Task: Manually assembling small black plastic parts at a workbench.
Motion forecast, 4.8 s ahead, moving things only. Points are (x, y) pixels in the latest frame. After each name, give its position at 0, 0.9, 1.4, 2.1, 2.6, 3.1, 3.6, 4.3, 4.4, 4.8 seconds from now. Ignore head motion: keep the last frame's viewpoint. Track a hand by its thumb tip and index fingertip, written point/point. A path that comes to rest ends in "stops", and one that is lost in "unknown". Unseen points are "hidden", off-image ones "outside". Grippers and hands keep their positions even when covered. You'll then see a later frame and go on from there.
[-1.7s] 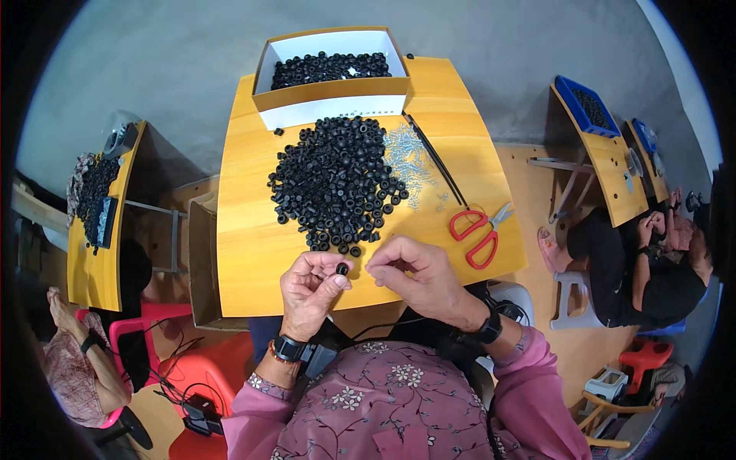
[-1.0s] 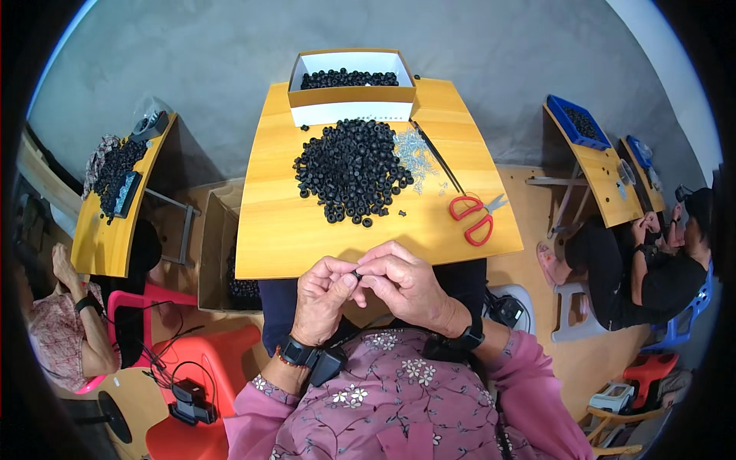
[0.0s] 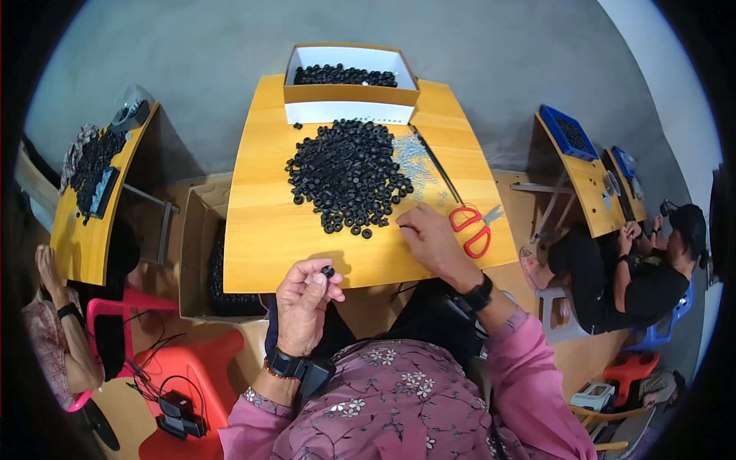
small black plastic plug: (401, 227) (335, 254) (324, 256) hidden hidden hidden hidden hidden hidden hidden
right hand: (403, 230)/(401, 220) (345, 262)/(334, 252) (338, 264)/(328, 253) (331, 271)/(320, 263) (335, 273)/(319, 262) (328, 284)/(317, 251) (330, 283)/(328, 264) (329, 286)/(318, 258) (329, 287)/(319, 262) (329, 281)/(315, 252)

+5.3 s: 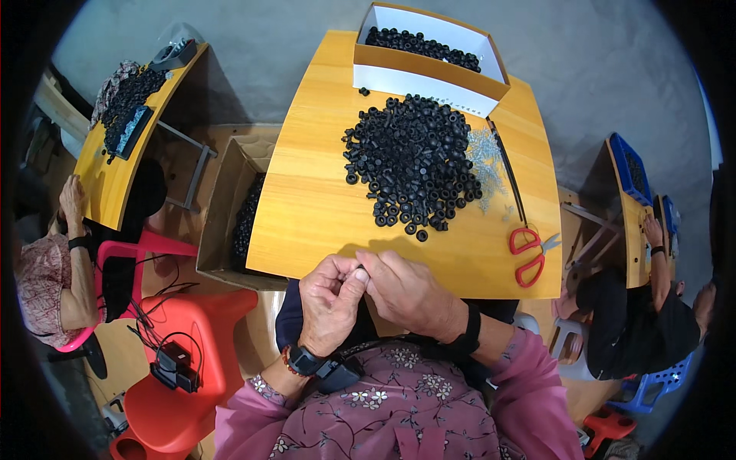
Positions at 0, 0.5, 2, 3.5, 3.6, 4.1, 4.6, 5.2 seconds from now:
black plastic round cap: (361, 270) (345, 256) hidden hidden hidden hidden hidden hidden
black plastic round cap: (422, 236) (422, 236) (400, 263) (388, 251) stops
left hand: (365, 272)/(364, 271) (329, 256)/(339, 253) (404, 270)/(394, 257) (395, 258)/(381, 249) (394, 257)/(382, 249) (388, 256)/(384, 244) stops
right hand: (369, 283)/(361, 255) (403, 270)/(401, 241) (423, 278)/(411, 273) (490, 215)/(490, 207) (499, 211)/(499, 203) (473, 215)/(476, 211) (422, 250)/(417, 238) (407, 258)/(395, 240)

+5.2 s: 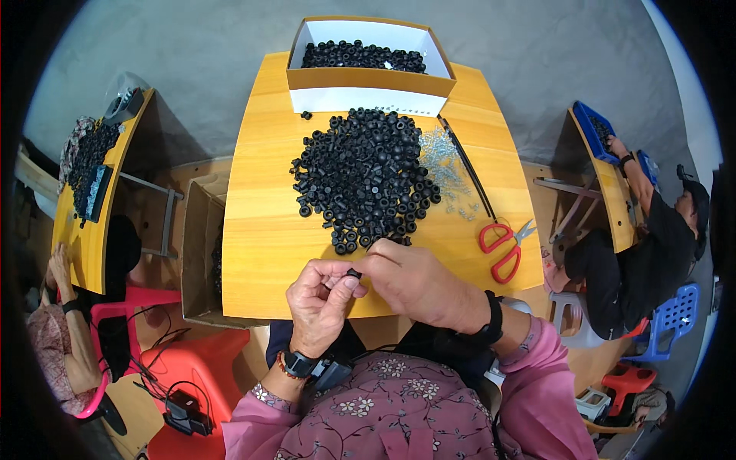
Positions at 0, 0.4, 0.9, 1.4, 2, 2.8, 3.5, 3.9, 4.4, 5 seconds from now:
small black plastic plug: (406, 242) (406, 242) (406, 242) (404, 243) (380, 267) (365, 260) (357, 266) stops
right hand: (372, 282)/(356, 268) (368, 275)/(358, 260) (382, 290)/(372, 275) (413, 249)/(412, 238) (388, 269)/(379, 266) (374, 266)/(364, 257) (371, 269)/(353, 257) (366, 272)/(353, 257) stops

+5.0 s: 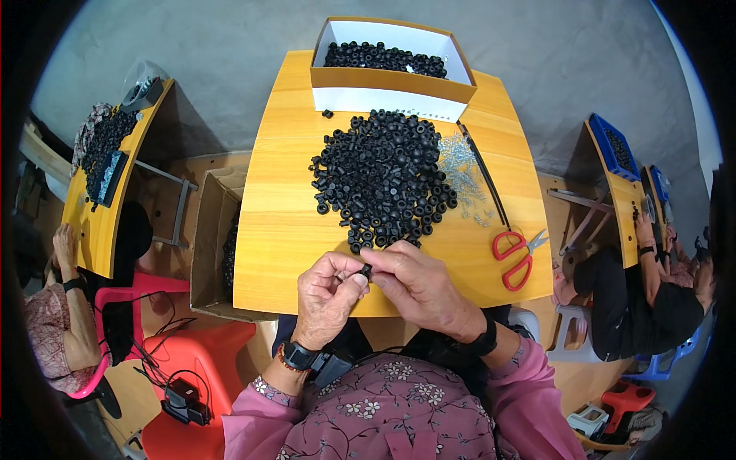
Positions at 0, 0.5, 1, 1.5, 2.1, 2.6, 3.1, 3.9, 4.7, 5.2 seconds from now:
black plastic round cap: (365, 273) (366, 273) (362, 270) (364, 271) (363, 270) (362, 269) (369, 269) (373, 276) (369, 274) (349, 267)
left hand: (359, 276)/(360, 270) (366, 278)/(364, 265) (364, 274)/(361, 270) (366, 273)/(362, 265) (364, 271)/(364, 267) (357, 268)/(358, 263) (360, 268)/(362, 265) (369, 274)/(369, 276) (366, 275)/(366, 282) (342, 264)/(348, 269)
right hand: (380, 276)/(364, 256) (380, 272)/(370, 261) (376, 274)/(365, 264) (378, 271)/(367, 262) (379, 277)/(362, 263) (363, 291)/(365, 257) (369, 284)/(379, 268) (372, 294)/(383, 278) (370, 290)/(377, 273) (391, 295)/(392, 272)

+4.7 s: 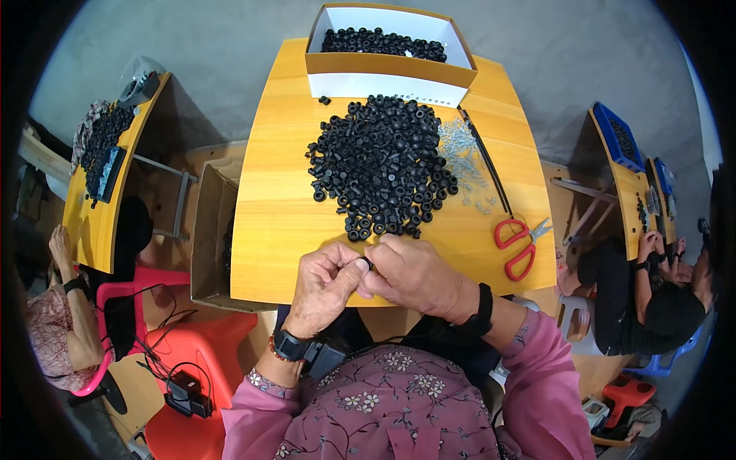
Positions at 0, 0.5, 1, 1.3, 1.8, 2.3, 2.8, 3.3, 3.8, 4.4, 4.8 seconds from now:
black plastic round cap: (367, 263) (347, 256) (201, 236) hidden hidden hidden hidden hidden hidden hidden hidden
black plastic round cap: (427, 216) (427, 216) (428, 219) (436, 228) (415, 285) (384, 270) stops
left hand: (364, 264)/(364, 271) (339, 253)/(346, 258) (199, 241)/(201, 236) (203, 246)/(195, 236) (414, 293)/(413, 269) (385, 274)/(379, 265) stops
right hand: (368, 280)/(375, 262) (390, 284)/(390, 261) (434, 229)/(432, 222) (438, 236)/(441, 228) (421, 289)/(418, 275) (465, 243)/(464, 234) (471, 217)/(467, 208) (477, 220)/(475, 210) (478, 223)/(481, 217) (476, 220)/(471, 210) (484, 214)/(480, 203)

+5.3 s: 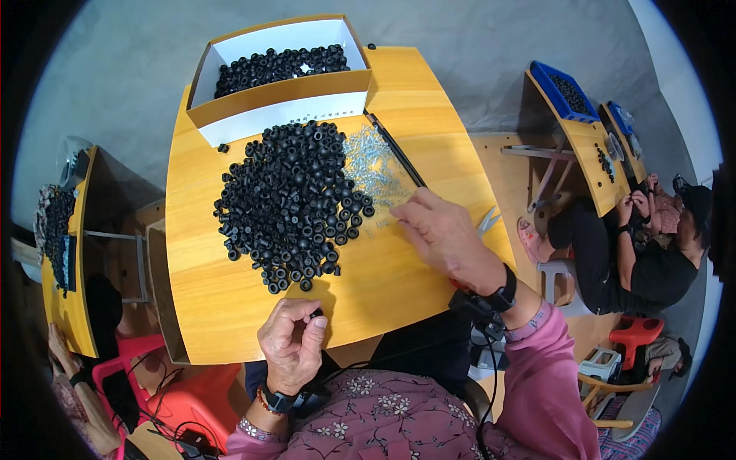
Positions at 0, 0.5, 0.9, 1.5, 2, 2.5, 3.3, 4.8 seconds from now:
black plastic round cap: (316, 313) (318, 314) (318, 313) (318, 309) (316, 307) (314, 309) hidden (320, 298)
tiny metal spring: hidden hidden hidden (398, 214) (316, 310) hidden hidden (322, 298)
right hand: (406, 225)/(402, 216) (417, 218)/(415, 209) (413, 201)/(414, 196) (402, 217)/(405, 214) (331, 309)/(321, 305) (342, 323)/(309, 304) (330, 320)/(310, 306) (348, 290)/(340, 280)

